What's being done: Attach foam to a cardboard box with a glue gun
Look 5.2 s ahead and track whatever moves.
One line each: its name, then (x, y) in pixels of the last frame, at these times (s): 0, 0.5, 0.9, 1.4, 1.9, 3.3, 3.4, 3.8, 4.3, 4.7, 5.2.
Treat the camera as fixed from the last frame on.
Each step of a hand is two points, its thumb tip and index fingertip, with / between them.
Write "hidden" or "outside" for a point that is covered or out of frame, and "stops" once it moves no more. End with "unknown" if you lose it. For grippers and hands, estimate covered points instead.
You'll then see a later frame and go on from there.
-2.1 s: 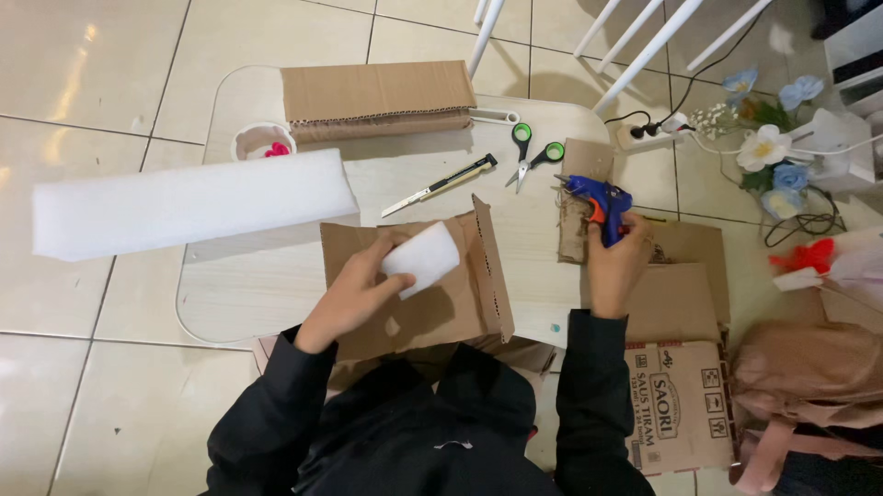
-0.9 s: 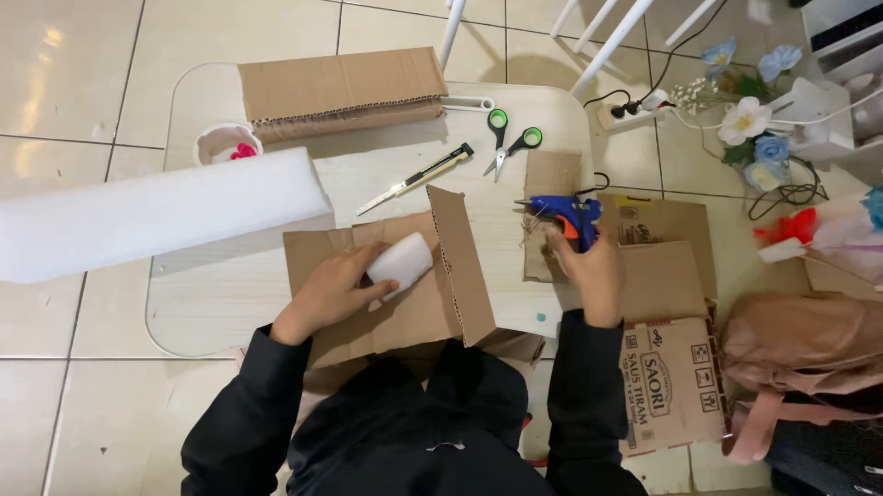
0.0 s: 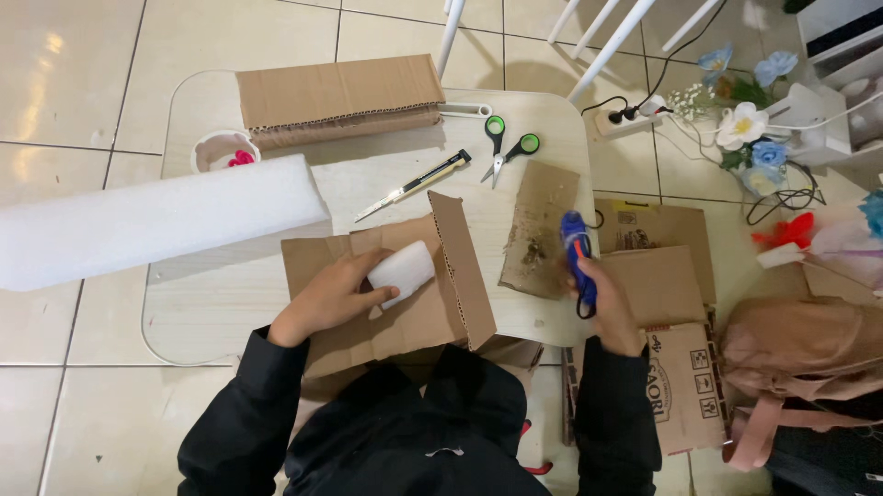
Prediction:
small white foam block: (402, 271) (401, 271) (400, 273) (403, 278) (394, 263) (428, 244) (428, 246) (435, 268) (437, 267) (439, 257) (455, 250)
blue glue gun: (578, 251) (547, 227) (552, 227) (546, 227) (529, 240) (662, 241) (648, 223) (531, 233) (539, 241) (546, 241) (558, 240)
creased cardboard sheet: (389, 299) (389, 299) (389, 299) (389, 299) (401, 292) (428, 278) (431, 281) (422, 297) stops
small glue-stained cardboard scrap: (539, 230) (538, 231) (528, 272) stops
left hand: (398, 291)/(395, 254) (397, 291)/(397, 253) (393, 293)/(396, 257) (396, 295)/(399, 258) (449, 350)/(461, 291) (481, 365)/(479, 315) (488, 375)/(479, 317) (459, 332)/(441, 312) (447, 307)/(421, 241) (447, 295)/(427, 231) (468, 284)/(452, 216)
right hand: (575, 253)/(571, 266) (553, 246)/(568, 237) (593, 245)/(611, 226) (549, 255)/(575, 236) (540, 272)/(561, 234) (625, 271)/(635, 245) (613, 255)/(631, 233) (519, 263)/(533, 249) (531, 270)/(544, 256) (535, 269)/(545, 256) (543, 271)/(559, 254)

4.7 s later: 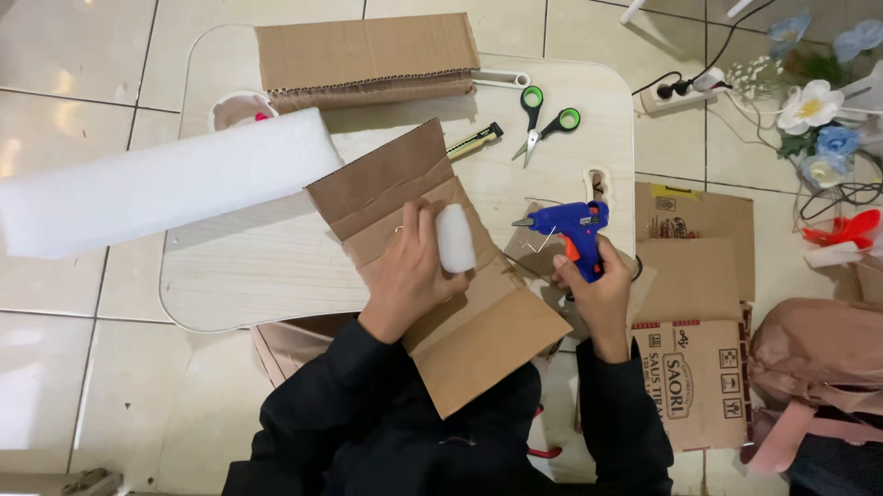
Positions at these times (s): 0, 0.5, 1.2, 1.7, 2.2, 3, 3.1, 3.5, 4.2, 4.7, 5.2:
small white foam block: (454, 238) (472, 232) (453, 232) (455, 234) (454, 232) (439, 210) (452, 213) (457, 216) stops
blue glue gun: (571, 227) (584, 227) (545, 209) (537, 204) (538, 203) (577, 213) (579, 217) (556, 221) (556, 219) (559, 216) (568, 208)
left hand: (460, 279)/(442, 210) (482, 269)/(470, 195) (470, 271)/(443, 201) (467, 276)/(446, 204) (468, 274)/(447, 201) (417, 214)/(428, 187) (431, 218)/(441, 192) (436, 240)/(455, 192) stops
right hand: (557, 256)/(569, 244) (566, 259)/(584, 242) (545, 240)/(569, 214) (537, 234)/(560, 206) (540, 232)/(562, 205) (557, 237)/(580, 225) (559, 241)/(584, 234) (538, 243)/(555, 241) (550, 238)/(553, 237) (551, 237)/(554, 237) (564, 231)/(564, 227)

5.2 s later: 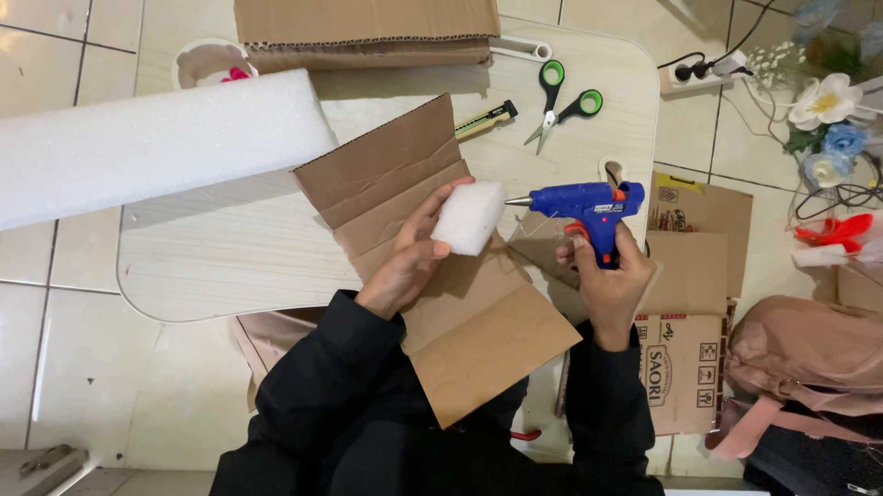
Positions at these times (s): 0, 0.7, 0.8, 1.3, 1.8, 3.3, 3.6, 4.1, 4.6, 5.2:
blue glue gun: (589, 208) (592, 227) (591, 226) (582, 228) (581, 226) (595, 204) (602, 217) (593, 217) (591, 215) (595, 233)
right hand: (582, 233)/(582, 229) (563, 249)/(583, 241) (567, 254)/(592, 250) (557, 246)/(570, 244) (562, 249)/(572, 243) (584, 232)/(588, 218) (587, 246)/(595, 234) (576, 244)/(586, 236) (582, 243)/(585, 233) (574, 262)/(590, 249)

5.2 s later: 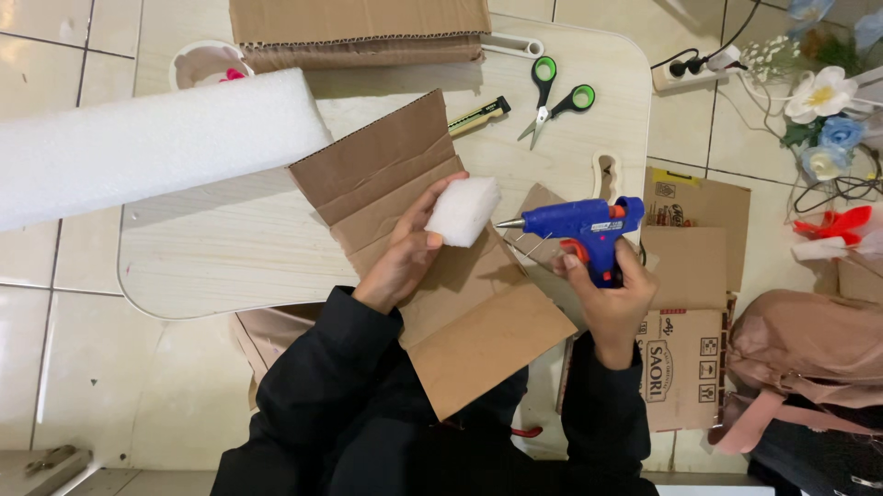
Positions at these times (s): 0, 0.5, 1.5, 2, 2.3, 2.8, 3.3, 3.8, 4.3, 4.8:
small white foam block: (462, 211) (463, 210) (459, 212) (443, 222) (451, 221) (470, 214) (479, 215) (484, 215) stops
blue glue gun: (588, 225) (576, 224) (628, 224) (616, 227) stops
left hand: (440, 239)/(461, 173) (442, 239)/(461, 174) (437, 240)/(455, 176) (453, 272)/(423, 167) (465, 269)/(439, 166) (478, 251)/(466, 161) (487, 254)/(477, 164) (496, 252)/(479, 165) stops
right hand: (568, 253)/(584, 240) (556, 250)/(573, 230) (605, 255)/(644, 242) (586, 254)/(644, 241) (620, 249)/(669, 245) (567, 302)/(542, 282) (565, 300)/(537, 286) (567, 296)/(536, 283) (574, 298)/(533, 287) (620, 306)/(536, 279)

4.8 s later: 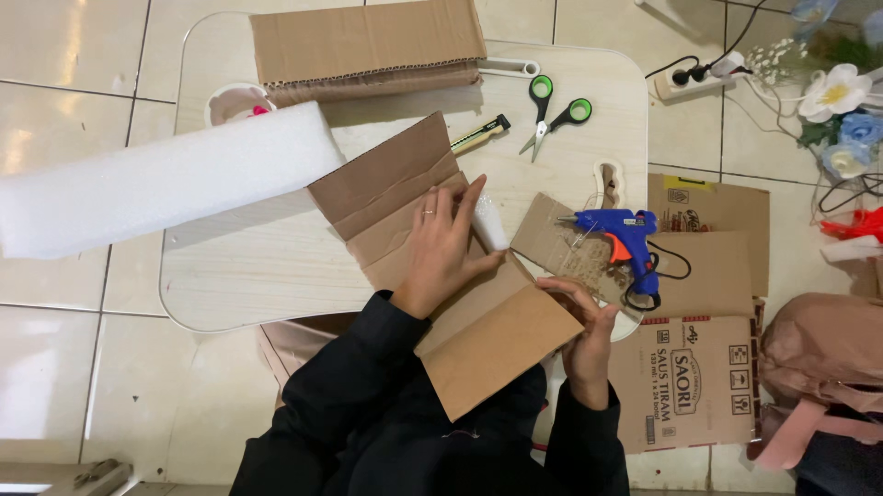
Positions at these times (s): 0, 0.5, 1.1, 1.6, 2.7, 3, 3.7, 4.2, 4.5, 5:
small white foam block: (491, 223) (491, 223) (490, 224) (488, 222) (475, 228) (455, 235) (459, 258) (465, 260) (471, 260) (473, 257)
creased cardboard sheet: (443, 269) (442, 269) (443, 270) (441, 268) (434, 270) (443, 278) (474, 295) (479, 291) stops
left hand: (500, 255)/(481, 179) (498, 253)/(480, 178) (495, 256)/(478, 183) (497, 256)/(477, 183) (497, 274)/(464, 173) (475, 284)/(427, 179) (475, 310)/(446, 202) (449, 240)/(467, 203) (457, 240)/(469, 196) (465, 241)/(468, 189)
right hand: (623, 303)/(543, 282) (609, 294)/(539, 283) (605, 293)/(535, 284) (601, 288)/(538, 282) (520, 279)/(497, 256) (499, 316)/(486, 283) (481, 346)/(507, 253) (470, 345)/(510, 251) (477, 342)/(517, 248) (480, 341)/(519, 248)

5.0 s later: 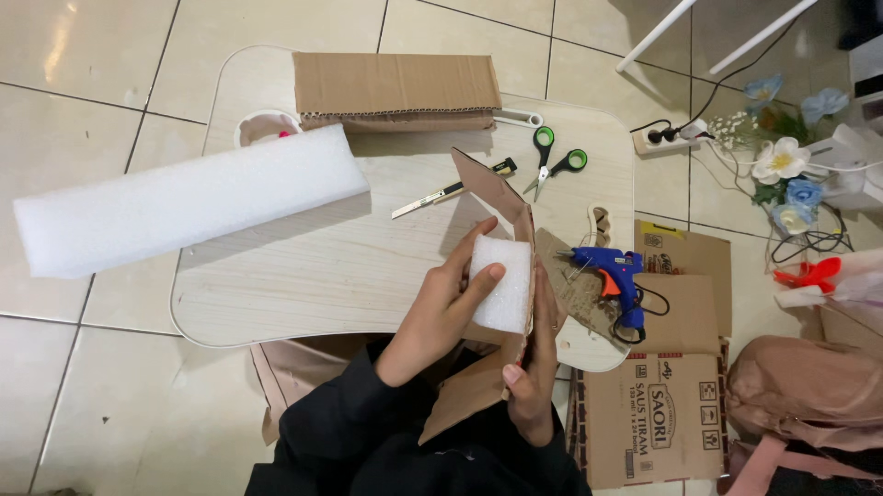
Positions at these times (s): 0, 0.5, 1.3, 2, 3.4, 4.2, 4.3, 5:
small white foam block: (501, 284) (509, 286) (510, 284) (512, 284) (524, 272) (531, 263) (530, 263) (606, 270)
creased cardboard sheet: (506, 311) (512, 314) (514, 314) (515, 312) (519, 300) (514, 291) (513, 292) (549, 289)
left hand: (498, 268)/(496, 223) (507, 276)/(498, 218) (508, 269)/(499, 216) (517, 274)/(495, 212) (537, 278)/(496, 208) (503, 269)/(502, 206) (497, 264)/(502, 206) (490, 282)/(475, 241)
right hand: (509, 360)/(541, 277) (517, 360)/(548, 277) (521, 356)/(544, 277) (521, 356)/(543, 274) (550, 254)/(564, 204) (567, 256)/(562, 218) (563, 261)/(561, 220) (629, 273)/(628, 239)

